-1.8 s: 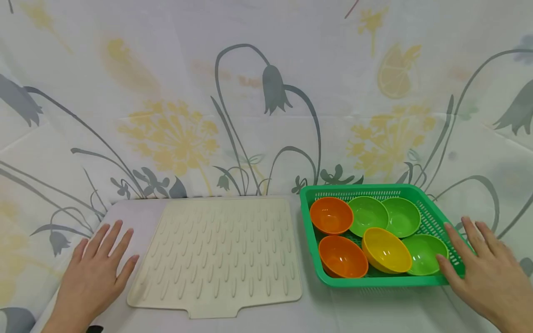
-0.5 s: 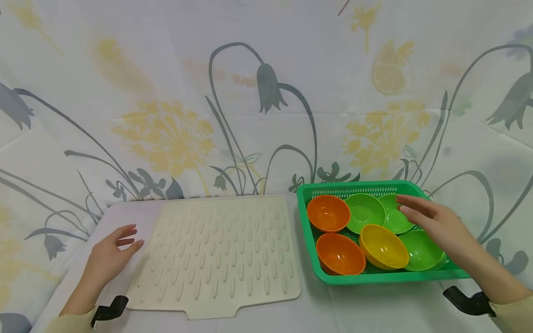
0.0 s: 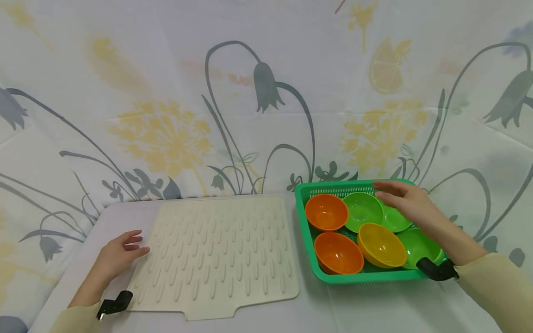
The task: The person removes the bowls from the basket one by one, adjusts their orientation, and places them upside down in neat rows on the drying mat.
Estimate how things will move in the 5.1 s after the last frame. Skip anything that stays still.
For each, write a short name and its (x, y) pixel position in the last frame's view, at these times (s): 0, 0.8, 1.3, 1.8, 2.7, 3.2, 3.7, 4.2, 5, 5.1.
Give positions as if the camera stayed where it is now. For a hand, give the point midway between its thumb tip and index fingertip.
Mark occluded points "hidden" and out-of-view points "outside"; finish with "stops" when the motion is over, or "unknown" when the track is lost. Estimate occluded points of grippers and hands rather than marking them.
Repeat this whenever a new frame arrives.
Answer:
orange plastic bowl: (326, 213) (326, 213) (327, 212) (337, 205) (343, 210) (333, 222) (314, 235) (290, 242) (266, 246) (262, 247)
left hand: (151, 239) (150, 244) (151, 245) (151, 245) (153, 243) (157, 243) (185, 236) (249, 245) (256, 242) (254, 240)
right hand: (375, 188) (341, 202) (342, 202) (348, 196) (353, 196) (342, 203) (322, 213) (300, 221) (283, 229) (282, 230)

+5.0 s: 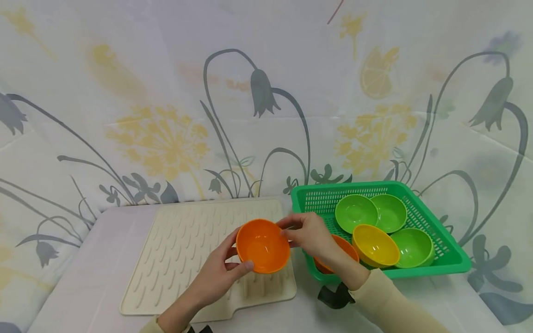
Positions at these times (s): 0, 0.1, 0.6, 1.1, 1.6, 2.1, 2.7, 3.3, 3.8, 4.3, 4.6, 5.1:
orange plastic bowl: (263, 246) (260, 247) (257, 249) (258, 252) (260, 250) (259, 243) (255, 238) (255, 243) (252, 242) (238, 242) (229, 238) (209, 227)
left hand: (253, 242) (252, 241) (248, 243) (250, 246) (250, 245) (247, 242) (248, 246) (251, 253) (249, 247) (243, 246) (233, 242) (211, 223)
right hand: (280, 230) (279, 231) (276, 234) (276, 234) (278, 233) (280, 232) (272, 232) (268, 235) (265, 236) (250, 237) (243, 233) (226, 224)

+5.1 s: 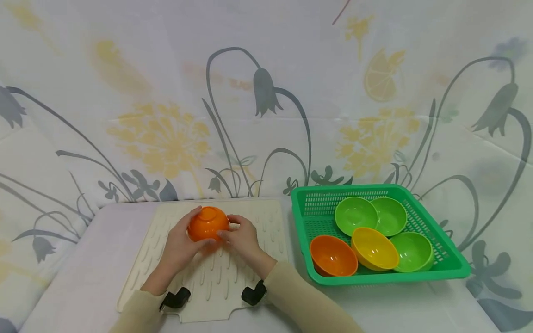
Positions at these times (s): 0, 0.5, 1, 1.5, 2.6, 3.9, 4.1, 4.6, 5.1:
orange plastic bowl: (208, 226) (191, 215) (180, 212) stops
left hand: (210, 222) (190, 214) (177, 212) stops
right hand: (225, 223) (207, 216) (196, 217) (199, 222) (228, 191) (316, 219) (316, 227) (326, 236) (332, 229)

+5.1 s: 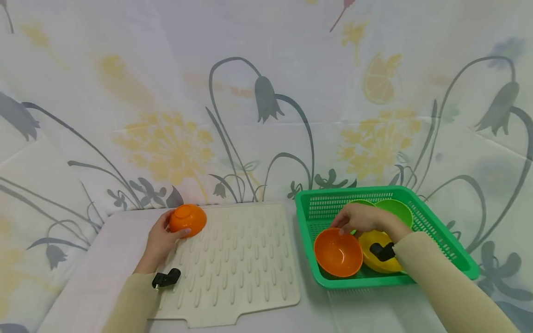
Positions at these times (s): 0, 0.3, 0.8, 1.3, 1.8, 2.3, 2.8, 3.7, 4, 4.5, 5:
orange plastic bowl: (338, 253) (338, 243) (340, 226) (324, 223) (305, 228) (279, 238) (264, 244) (263, 246) (264, 244) (263, 243) (260, 240)
left hand: (186, 218) (186, 219) (186, 219) (183, 219) (199, 210) (244, 227) (254, 241) stops
right hand: (336, 232) (340, 224) (348, 209) (337, 206) (320, 214) (296, 223) (283, 230) (283, 231) (284, 230) (283, 230) (282, 226)

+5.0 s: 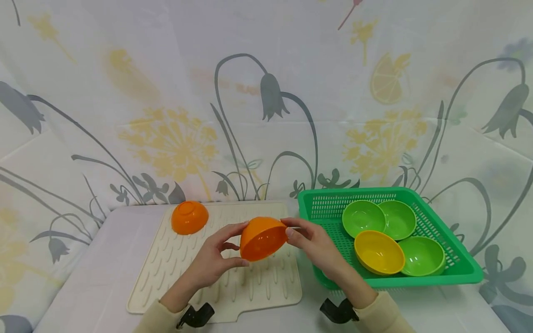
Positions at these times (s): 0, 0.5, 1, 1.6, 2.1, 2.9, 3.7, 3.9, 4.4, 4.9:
orange plastic bowl: (263, 239) (265, 241) (266, 240) (264, 239) (262, 239) (247, 235) (236, 219) (233, 217) (229, 215) (227, 216)
left hand: (253, 241) (257, 249) (257, 248) (253, 242) (256, 241) (244, 234) (233, 217) (232, 216) (228, 214) (227, 214)
right hand: (285, 225) (281, 228) (281, 231) (280, 234) (276, 235) (261, 231) (249, 216) (248, 214) stops

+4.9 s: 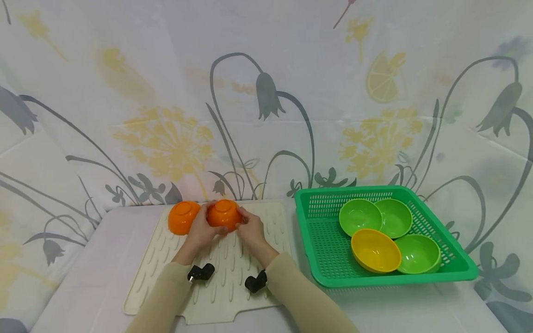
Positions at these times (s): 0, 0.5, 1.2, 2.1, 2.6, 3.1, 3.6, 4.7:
right hand: (241, 215) (240, 215) (236, 211) (290, 202) (343, 207) (364, 231) (367, 235) (372, 226)

